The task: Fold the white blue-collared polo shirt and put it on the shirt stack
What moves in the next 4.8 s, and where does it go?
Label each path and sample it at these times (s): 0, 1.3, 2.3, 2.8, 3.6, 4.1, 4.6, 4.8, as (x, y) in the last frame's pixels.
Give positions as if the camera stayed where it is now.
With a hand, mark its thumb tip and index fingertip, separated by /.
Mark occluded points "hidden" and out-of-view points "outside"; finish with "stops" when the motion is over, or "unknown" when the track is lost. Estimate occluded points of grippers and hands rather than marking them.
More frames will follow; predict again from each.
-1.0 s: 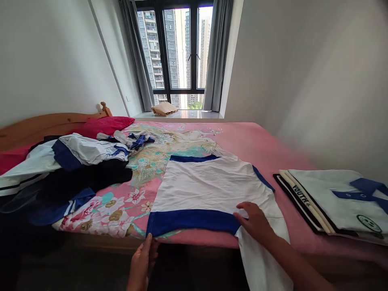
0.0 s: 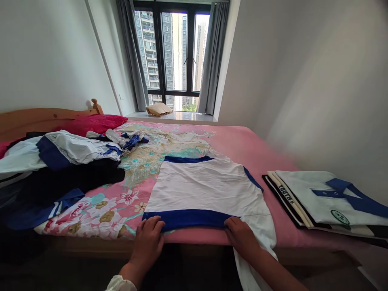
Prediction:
white polo shirt with blue collar and side panels: (203, 191) (204, 193) (208, 195) (213, 200) (207, 197) (207, 197) (207, 191) (208, 190)
left hand: (161, 232)/(168, 225) (166, 222)/(175, 214) (150, 205)/(149, 209) (158, 189)/(159, 191) (178, 171)/(176, 168) (194, 171)/(194, 167) (197, 176)/(195, 169) (197, 176)/(195, 168)
right hand: (230, 228)/(224, 226) (230, 228)/(225, 227) (169, 196)/(169, 189) (171, 195)/(170, 188) (190, 187)/(191, 178) (195, 161)/(192, 162) (204, 149)/(207, 150) (217, 146)/(219, 148)

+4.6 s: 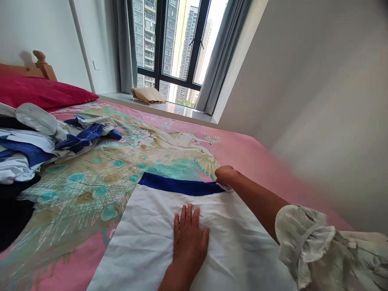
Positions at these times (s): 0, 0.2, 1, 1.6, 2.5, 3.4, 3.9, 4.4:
right hand: (215, 170)/(218, 171) (239, 169)/(239, 171) (244, 140)/(243, 139) (252, 202)/(248, 197) (258, 192)/(260, 194) (272, 229)/(272, 214) (282, 207)/(275, 208) (254, 205)/(252, 198)

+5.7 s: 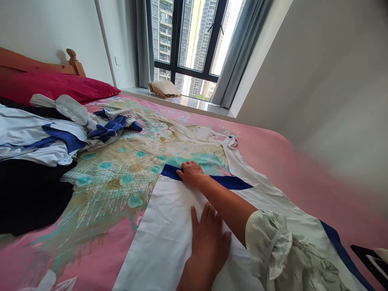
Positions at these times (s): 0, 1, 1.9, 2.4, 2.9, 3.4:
left hand: (226, 229)/(225, 206) (221, 220)/(219, 205) (218, 212)/(208, 194) (231, 290)/(219, 244) unknown
right hand: (179, 170)/(182, 169) (251, 218)/(242, 201) (317, 244)/(316, 228) outside/(339, 264) outside outside

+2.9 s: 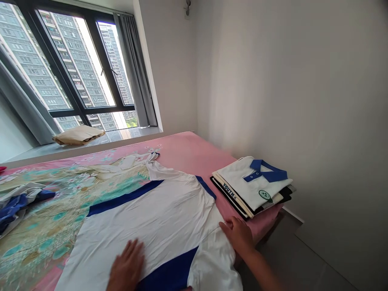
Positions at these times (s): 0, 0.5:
right hand: (222, 222)/(227, 223) (231, 220)/(230, 227)

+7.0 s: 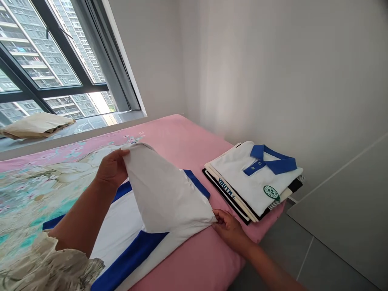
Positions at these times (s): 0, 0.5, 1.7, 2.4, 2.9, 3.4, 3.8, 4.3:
white polo shirt with blue collar and side panels: (136, 222) (139, 220) (120, 244) (115, 249) (107, 251) (107, 251) (105, 254) (108, 248)
right hand: (216, 225)/(209, 214) (210, 216)/(208, 212) (210, 226)/(212, 221) (173, 240)/(175, 230) (133, 257)/(135, 255) (134, 253)/(137, 251) (134, 260)/(134, 255) (141, 254)/(134, 255)

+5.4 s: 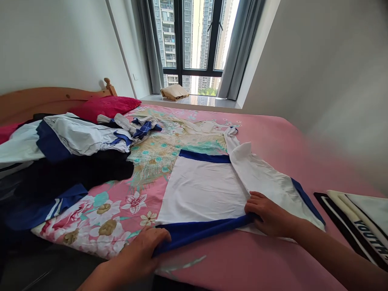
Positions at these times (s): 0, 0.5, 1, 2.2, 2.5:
white polo shirt with blue collar and side panels: (229, 188) (228, 191) (228, 191) (221, 187) (224, 187)
left hand: (150, 258)/(165, 250) (150, 267)/(159, 264) (152, 239)/(152, 236) (171, 204)/(172, 205) (169, 202)/(170, 201)
right hand: (260, 219)/(253, 219) (260, 212)/(251, 212) (263, 210)/(258, 211) (219, 193)/(223, 201) (239, 191)/(239, 193)

